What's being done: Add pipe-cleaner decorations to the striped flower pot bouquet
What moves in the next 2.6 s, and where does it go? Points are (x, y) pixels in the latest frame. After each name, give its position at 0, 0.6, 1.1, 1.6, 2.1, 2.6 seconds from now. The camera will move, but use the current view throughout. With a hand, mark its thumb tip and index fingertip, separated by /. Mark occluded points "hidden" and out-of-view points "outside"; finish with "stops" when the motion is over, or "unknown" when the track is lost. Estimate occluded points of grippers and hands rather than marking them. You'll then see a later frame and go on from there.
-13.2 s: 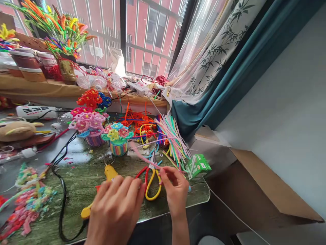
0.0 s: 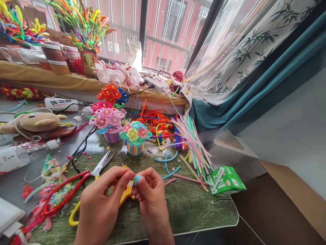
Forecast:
light blue pipe-cleaner ball: (137, 180) (138, 170) (136, 170) (137, 170) (140, 167) (139, 170)
left hand: (132, 176)/(131, 182) (141, 172)/(136, 174) (140, 172)/(139, 170) (120, 163)/(118, 167) (134, 171)/(134, 162) (130, 165)/(128, 169)
right hand: (141, 178)/(140, 180) (140, 170)/(140, 163) (132, 173)/(135, 169) (135, 172)/(137, 171) (141, 170)/(143, 164) (141, 170)/(142, 168)

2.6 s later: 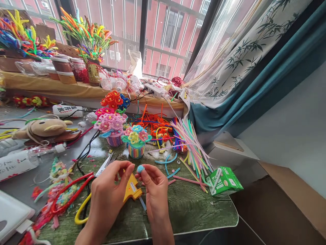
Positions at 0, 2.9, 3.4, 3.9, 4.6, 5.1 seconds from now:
yellow hot glue gun: (129, 190) hidden hidden (113, 192) (127, 198) (127, 198)
light blue pipe-cleaner ball: (140, 169) (139, 169) (140, 168) (150, 164) (142, 171) (137, 171)
right hand: (142, 170)/(143, 168) (143, 171)/(141, 166) (143, 170)/(144, 165) (150, 165)/(150, 165) (145, 174)/(141, 172) (142, 171)/(139, 172)

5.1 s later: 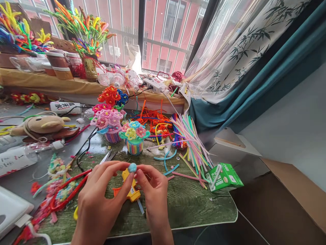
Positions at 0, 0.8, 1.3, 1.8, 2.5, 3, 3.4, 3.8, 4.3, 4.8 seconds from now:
light blue pipe-cleaner ball: (132, 167) (113, 159) (119, 146) (120, 138) hidden hidden hidden hidden hidden hidden
left hand: (130, 175)/(128, 169) (115, 164)/(110, 159) (119, 149)/(117, 147) (121, 141)/(119, 137) (119, 139)/(120, 138) (118, 142)/(125, 137) (115, 143)/(125, 138) (118, 143)/(127, 137) (118, 145)/(128, 138) (114, 150)/(121, 137)
right hand: (137, 168)/(135, 169) (131, 154)/(144, 140) (128, 151)/(137, 142) (125, 150)/(134, 141) (125, 153)/(135, 141) (125, 151)/(136, 139) (126, 152)/(137, 138) (127, 152)/(138, 138) (126, 152)/(139, 138) (128, 152)/(138, 140)

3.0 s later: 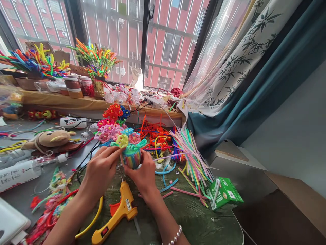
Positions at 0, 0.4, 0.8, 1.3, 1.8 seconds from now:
left hand: (119, 155)/(126, 150) (117, 156)/(126, 152) (119, 156)/(128, 150) (119, 158)/(129, 151) (115, 163)/(122, 150)

